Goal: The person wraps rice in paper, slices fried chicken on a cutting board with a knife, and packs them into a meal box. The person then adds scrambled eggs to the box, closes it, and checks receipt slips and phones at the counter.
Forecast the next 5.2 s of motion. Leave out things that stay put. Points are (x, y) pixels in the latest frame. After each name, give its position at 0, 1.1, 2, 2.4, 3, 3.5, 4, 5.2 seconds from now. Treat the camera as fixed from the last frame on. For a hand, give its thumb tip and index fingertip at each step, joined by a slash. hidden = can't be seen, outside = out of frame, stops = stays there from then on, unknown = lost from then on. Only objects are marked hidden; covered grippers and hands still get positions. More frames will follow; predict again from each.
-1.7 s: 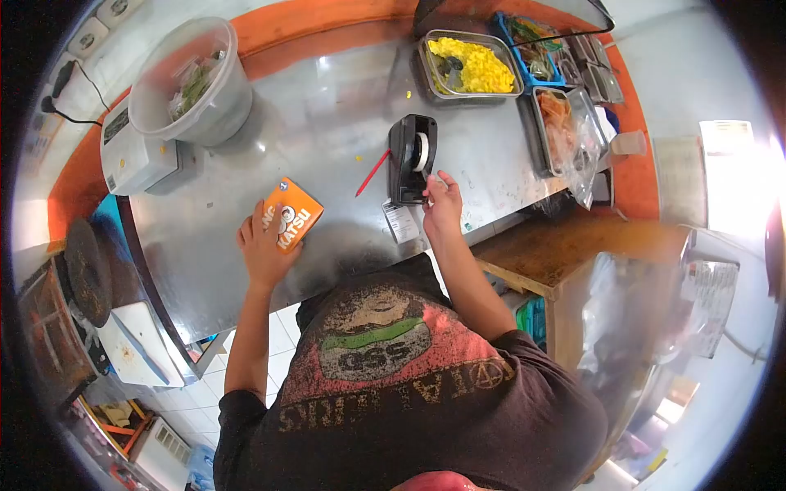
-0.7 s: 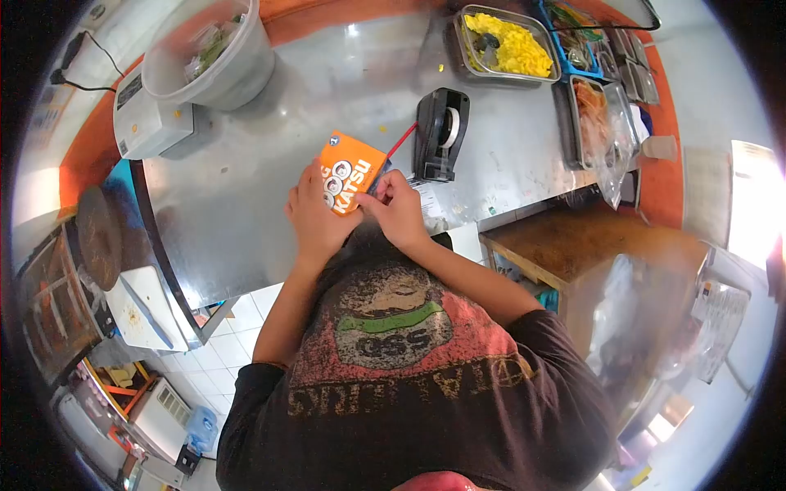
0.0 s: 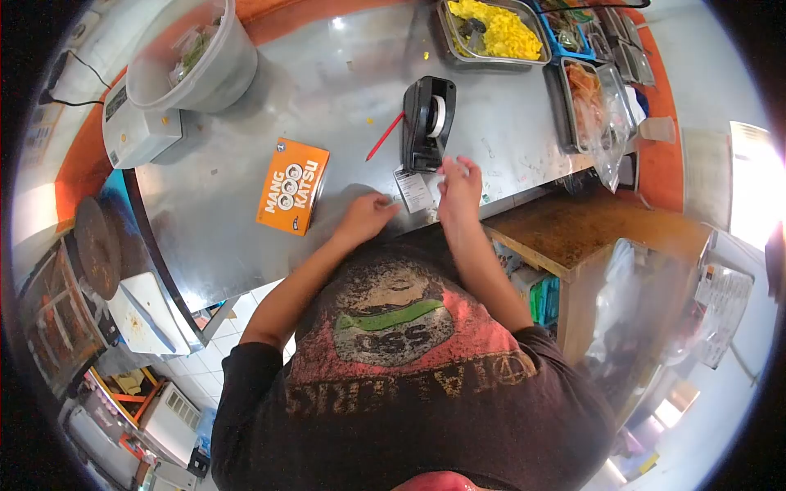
orange meal box: (292, 187) (290, 190) (299, 179) (454, 269) (572, 329) (588, 327) (589, 318) (589, 318)
small receipt slip: (414, 190) (280, 199) (291, 193) (467, 283) (581, 337) (587, 329) (593, 322) (593, 322)
left hand: (398, 208)/(384, 200) (270, 206)/(259, 197) (312, 219)/(269, 177) (453, 316)/(482, 256) (571, 348)/(597, 337) (592, 353)/(611, 345) (596, 370)/(611, 363) (568, 375)/(582, 365)
right hand: (447, 157)/(457, 156) (291, 188)/(292, 171) (359, 171)/(361, 152) (510, 293)/(512, 285) (534, 395)/(533, 392) (556, 393)/(555, 392) (573, 384)/(573, 383) (571, 395)/(572, 393)

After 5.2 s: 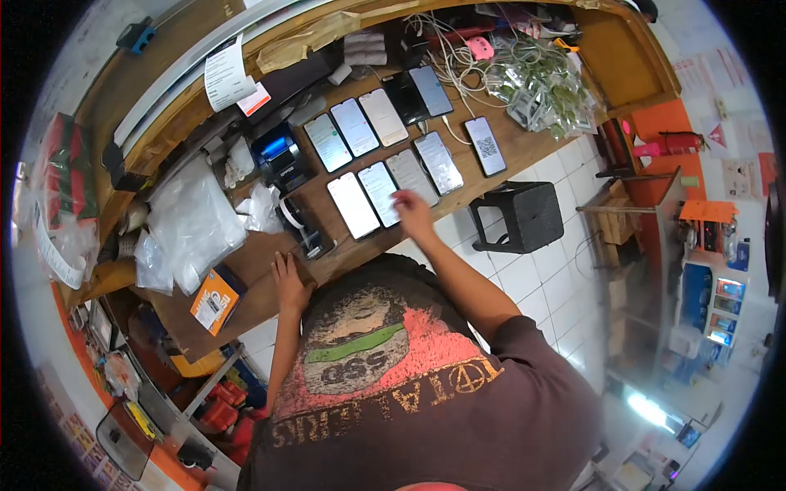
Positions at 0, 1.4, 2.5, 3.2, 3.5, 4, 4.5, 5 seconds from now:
white receipt paper roll: hidden hidden hidden hidden hidden hidden (368, 93) (490, 173)
left hand: (312, 285)/(289, 254) (310, 285)/(286, 254) (259, 181)/(261, 154) stops
right hand: (396, 203)/(394, 197) (488, 172)/(494, 167) (485, 171)/(498, 167) (486, 164)/(499, 165) (400, 110)/(402, 102) (327, 75)/(343, 60) (370, 91)/(375, 86) (503, 165)/(493, 160)

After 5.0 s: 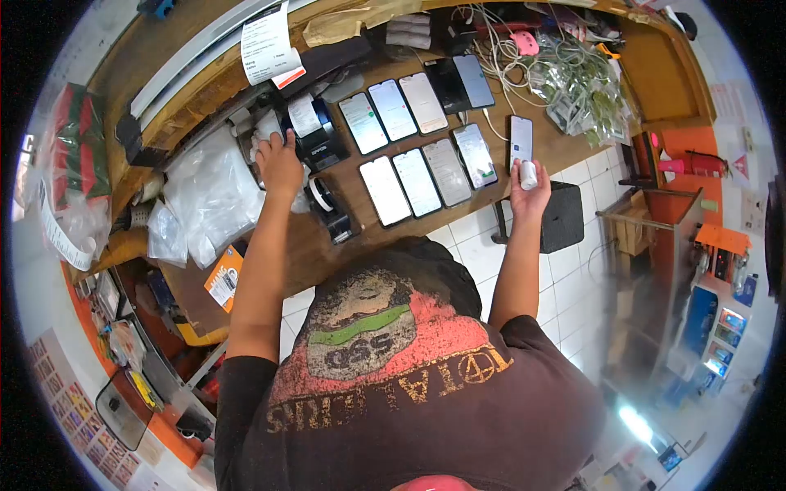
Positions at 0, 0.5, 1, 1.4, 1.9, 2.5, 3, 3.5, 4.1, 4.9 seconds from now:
white receipt paper roll: (528, 174) (525, 202) (518, 190) (522, 192) (525, 188) hidden hidden hidden (504, 184) (490, 131)
left hand: (288, 156)/(290, 131) (293, 159)/(293, 132) (291, 159)/(291, 130) (291, 160)/(291, 130) (291, 159)/(291, 130) (292, 157)/(290, 130) (291, 158)/(291, 130) (291, 157)/(291, 130) (293, 157)/(287, 126) (313, 213)/(315, 176)
right hand: (542, 168)/(532, 162) (538, 190)/(538, 188) (522, 179)/(531, 171) (519, 187)/(531, 170) (520, 184)/(529, 170) (514, 175)/(526, 158) (519, 179)/(528, 171) (512, 183)/(523, 161) (514, 170)/(509, 170) (487, 135)/(498, 125)

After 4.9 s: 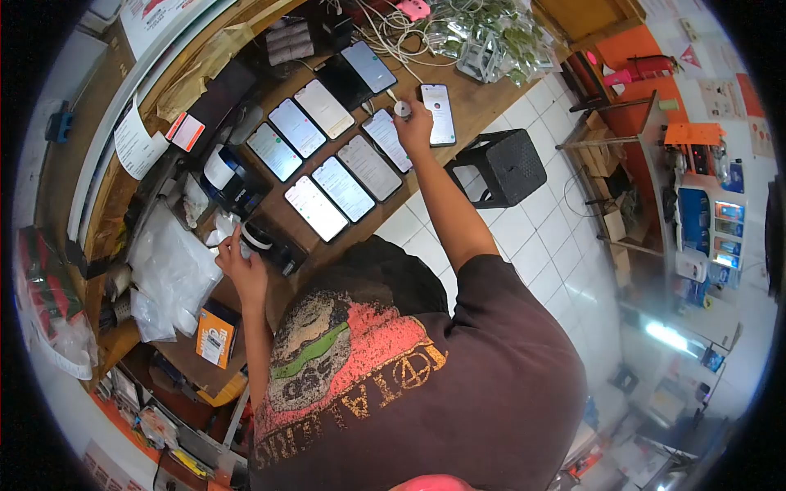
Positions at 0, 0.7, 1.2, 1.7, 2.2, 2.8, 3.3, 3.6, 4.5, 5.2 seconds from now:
left hand: (250, 258)/(238, 225) (255, 257)/(244, 225) (251, 266)/(236, 238) (264, 284)/(248, 261) stops
right hand: (395, 117)/(404, 102) (443, 140)/(453, 121) (447, 131)/(453, 120) (449, 132)/(453, 120) (448, 132)/(452, 120) (440, 125)/(454, 119) (449, 125)/(453, 119) (453, 129)/(452, 119) (445, 119)/(452, 118) (442, 128)/(453, 120)

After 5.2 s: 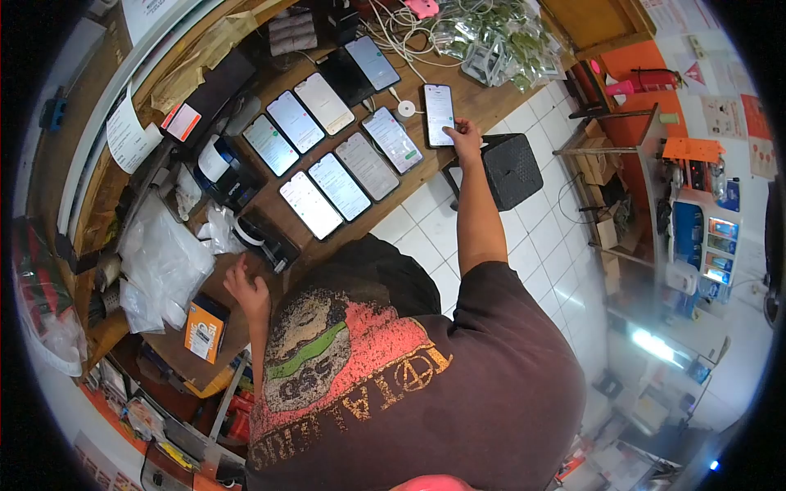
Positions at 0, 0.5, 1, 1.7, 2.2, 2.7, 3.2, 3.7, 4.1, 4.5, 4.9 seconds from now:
long receipt slip: (214, 161) (214, 161) (214, 161) (214, 161) (214, 161) (211, 162) (198, 218) (223, 296) (217, 298) (200, 294) (134, 219)
short receipt slip: hidden hidden hidden hidden hidden hidden hidden hidden (236, 255) (240, 280) (232, 210)
left hand: (255, 280)/(244, 256) (257, 281)/(243, 256) (255, 282)/(242, 257) (253, 283)/(241, 259) (247, 284)/(233, 262) (240, 311)/(222, 293) (214, 306)/(194, 288) (220, 278)/(220, 269) (202, 279)/(204, 281) (191, 268)/(189, 264) (98, 258)/(93, 252)
right hand: (443, 130)/(455, 122) (444, 123)/(454, 121) (454, 117)/(456, 119) (450, 145)/(454, 121) (448, 111)/(450, 108) (201, 155)/(216, 141) (214, 229)/(218, 221) (228, 268)/(227, 264) (230, 248)/(235, 246) (207, 270)/(209, 261) (217, 173)/(223, 172)

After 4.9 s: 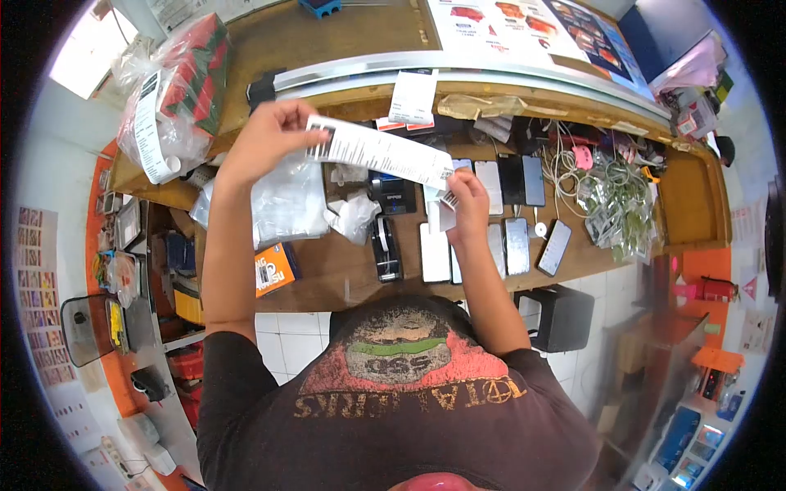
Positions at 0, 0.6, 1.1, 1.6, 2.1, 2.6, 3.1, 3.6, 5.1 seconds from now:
black tape dispenser: (150, 383) (150, 383) (150, 383) (150, 383) (150, 383) (143, 389) (137, 394) (133, 394) hidden
long receipt slip: (381, 151) (363, 154) (384, 105) (353, 108) stops
short receipt slip: (440, 211) (379, 252) (378, 254) (229, 296) (154, 401) (161, 407) (158, 405) (150, 408) hidden
left hand: (320, 139)/(316, 131) (353, 97)/(350, 88) (344, 124)/(323, 88) (227, 298)/(228, 284) (156, 404)/(154, 402) (167, 410)/(161, 406) (166, 407)/(154, 406) (161, 410)/(154, 410) (540, 239)/(553, 227)
right hand: (446, 181)/(450, 184) (370, 219)/(373, 219) (376, 236)/(375, 219) (228, 280)/(228, 266) (158, 399)/(157, 394) (153, 397)/(147, 393) (152, 397)/(147, 393) (197, 368)/(191, 359) (498, 366)/(498, 360)

